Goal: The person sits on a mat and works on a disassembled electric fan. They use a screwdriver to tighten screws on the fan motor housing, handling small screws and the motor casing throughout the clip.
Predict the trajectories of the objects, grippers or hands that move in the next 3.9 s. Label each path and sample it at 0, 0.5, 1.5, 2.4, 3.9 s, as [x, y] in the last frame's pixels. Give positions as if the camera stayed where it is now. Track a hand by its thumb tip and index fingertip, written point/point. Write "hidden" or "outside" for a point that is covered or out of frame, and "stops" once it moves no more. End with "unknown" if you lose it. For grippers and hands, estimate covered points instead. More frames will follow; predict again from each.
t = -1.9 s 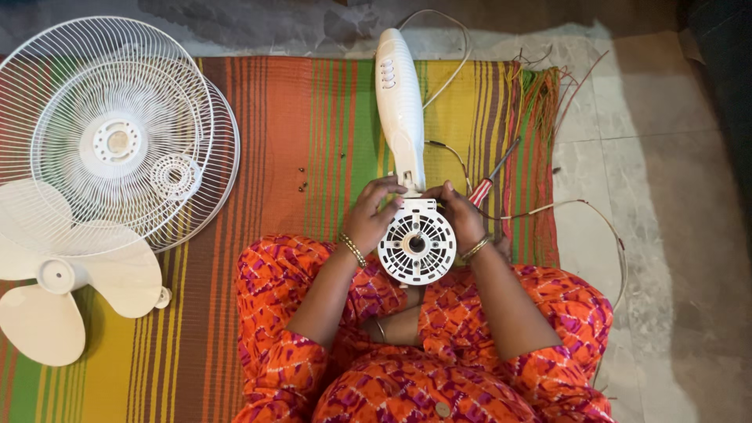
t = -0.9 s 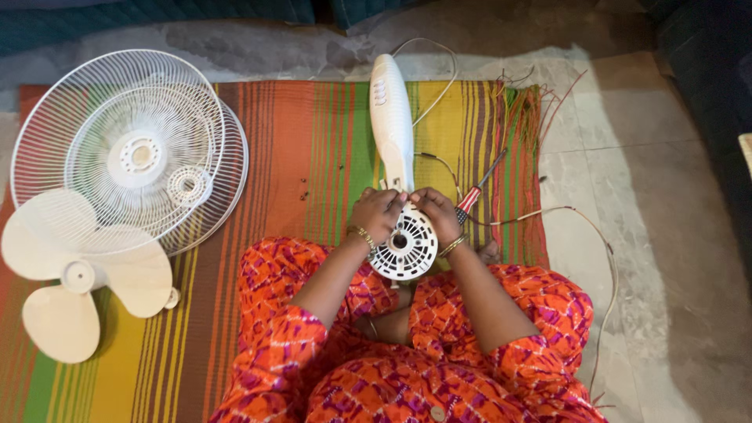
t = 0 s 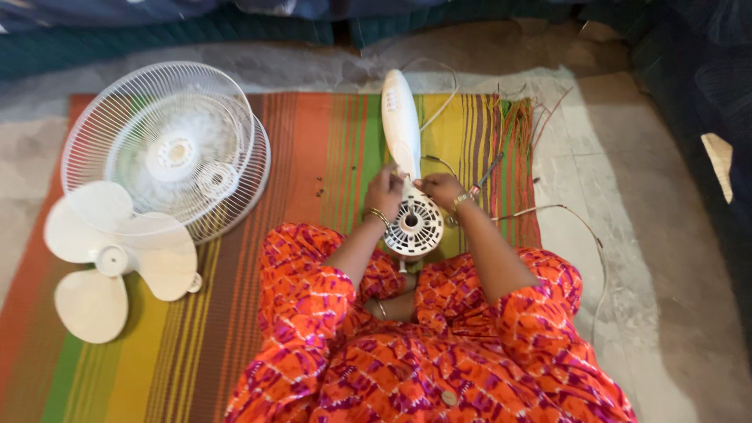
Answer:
left hand: [403, 174]/[397, 161] [427, 187]/[421, 187] [415, 183]/[412, 183] [392, 161]/[382, 184] [384, 166]/[382, 164]
right hand: [414, 182]/[422, 193] [440, 182]/[424, 185] [439, 179]/[424, 186] [390, 197]/[395, 182] [422, 168]/[409, 180]

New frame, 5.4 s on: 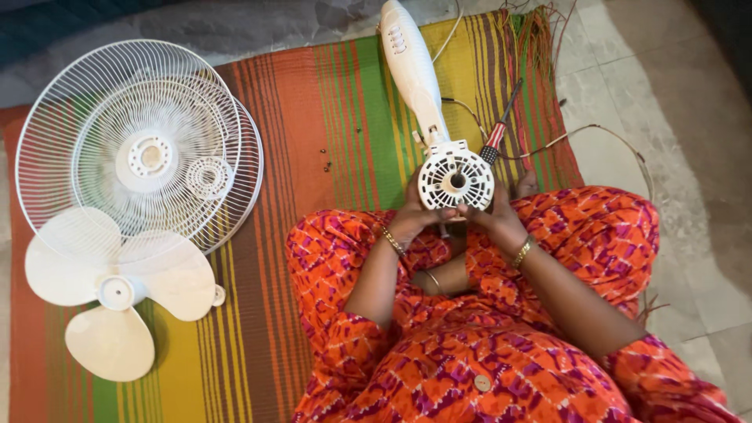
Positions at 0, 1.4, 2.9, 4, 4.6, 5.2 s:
white fan motor housing with stand: [436, 133] [441, 124] [447, 122] [445, 124] [443, 126] [442, 119]
left hand: [451, 213]/[422, 166] [452, 217]/[426, 162] [479, 218]/[439, 166] [483, 222]/[441, 165] [319, 170]/[314, 165] [328, 155]/[325, 154]
right hand: [463, 208]/[481, 179] [460, 165]/[458, 157] [466, 164]/[464, 159] [467, 168]/[463, 162] stops

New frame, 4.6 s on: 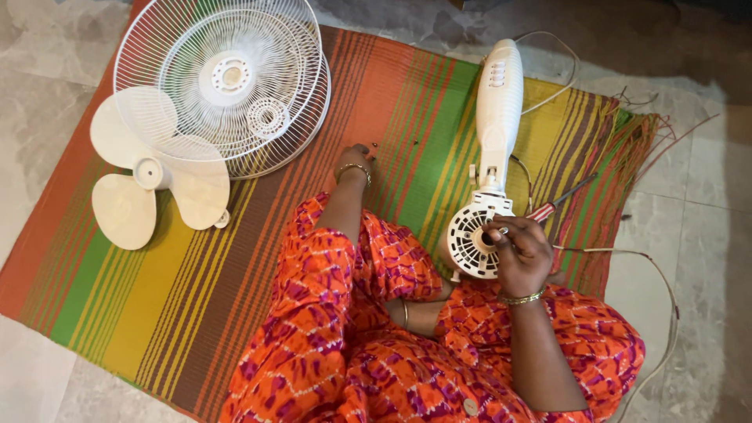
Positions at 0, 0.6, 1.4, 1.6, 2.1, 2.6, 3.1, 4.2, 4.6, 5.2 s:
small dark screw: [371, 159] [377, 150] [452, 217] [455, 218] hidden hidden hidden hidden hidden hidden
left hand: [366, 159]/[364, 152] [380, 150]/[378, 148] [447, 220]/[447, 217] [450, 221]/[450, 217] [475, 253]/[472, 242] [470, 245]/[475, 231] [470, 246]/[468, 236] [458, 266]/[476, 253] [456, 264]/[467, 255] [473, 255]/[468, 244]
right hand: [493, 231]/[492, 225] [488, 229]/[488, 220] [483, 224]/[486, 215] stops

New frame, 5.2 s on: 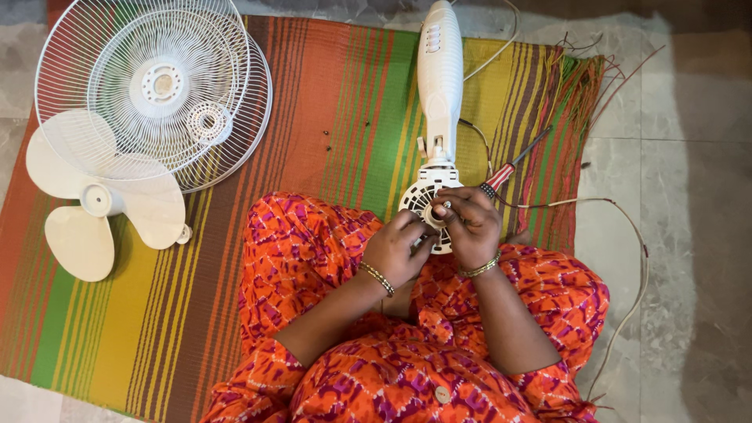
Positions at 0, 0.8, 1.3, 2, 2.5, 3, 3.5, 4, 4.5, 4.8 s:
small dark screw: hidden hidden hidden hidden [415, 217] [406, 260] [386, 343] hidden hidden hidden
left hand: [433, 240]/[426, 229] [436, 239]/[427, 225] [427, 242]/[427, 233] [429, 232]/[425, 226] [409, 224]/[408, 221] [401, 252]/[402, 249] [386, 296]/[390, 286] [327, 210]/[308, 205] [305, 212]/[293, 208] [349, 230]/[339, 237]
right hand: [436, 207]/[437, 197] [437, 206]/[437, 196] [437, 206]/[437, 196] [434, 206]/[434, 198] [434, 214]/[438, 203] [432, 262]/[432, 254] [401, 344]/[401, 340] outside/[554, 406] [561, 243]/[555, 233] [479, 222]/[489, 215]

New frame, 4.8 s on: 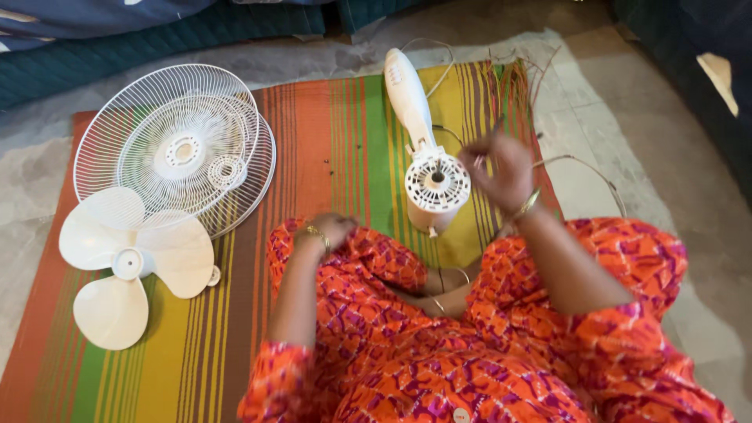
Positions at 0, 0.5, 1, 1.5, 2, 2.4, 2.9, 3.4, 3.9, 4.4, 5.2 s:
left hand: [358, 218]/[350, 234] [422, 219]/[426, 217] [341, 155]/[339, 157] [347, 163]/[342, 162] [389, 144]/[390, 160] [408, 150]/[401, 166] [407, 161]/[403, 166] [400, 196]/[414, 144] [396, 199]/[414, 145] [395, 195]/[414, 147] [395, 184]/[406, 168]
right hand: [462, 161]/[469, 152] [419, 208]/[412, 191] [453, 148]/[450, 151] [442, 149]/[434, 152] [442, 155]/[436, 158] [441, 157]/[436, 160] [445, 158]/[438, 162] [437, 164]/[438, 157] [436, 167]/[445, 168] stops

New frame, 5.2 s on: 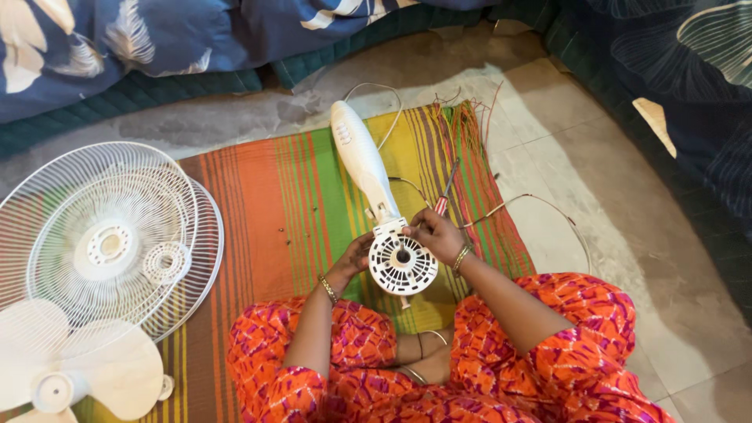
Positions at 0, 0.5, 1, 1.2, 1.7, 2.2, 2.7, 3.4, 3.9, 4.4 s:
white fan motor housing with stand: [385, 211] [383, 207] [374, 202] [375, 202] [376, 199] [380, 199] [376, 202] [385, 196] stops
left hand: [368, 260]/[374, 234] [367, 256]/[367, 241] [388, 280]/[363, 245] [385, 282]/[362, 243] [378, 266]/[367, 237] [384, 271]/[374, 234] [380, 272]/[377, 228] [370, 240]/[385, 237] [374, 241]/[386, 241] [373, 243]/[383, 244]
right hand: [406, 232]/[416, 230] [420, 224]/[425, 228] [418, 267]/[410, 228] [427, 265]/[409, 227] [419, 248]/[409, 223] [421, 253]/[408, 222] [420, 252]/[401, 221] [404, 240]/[402, 214] stops

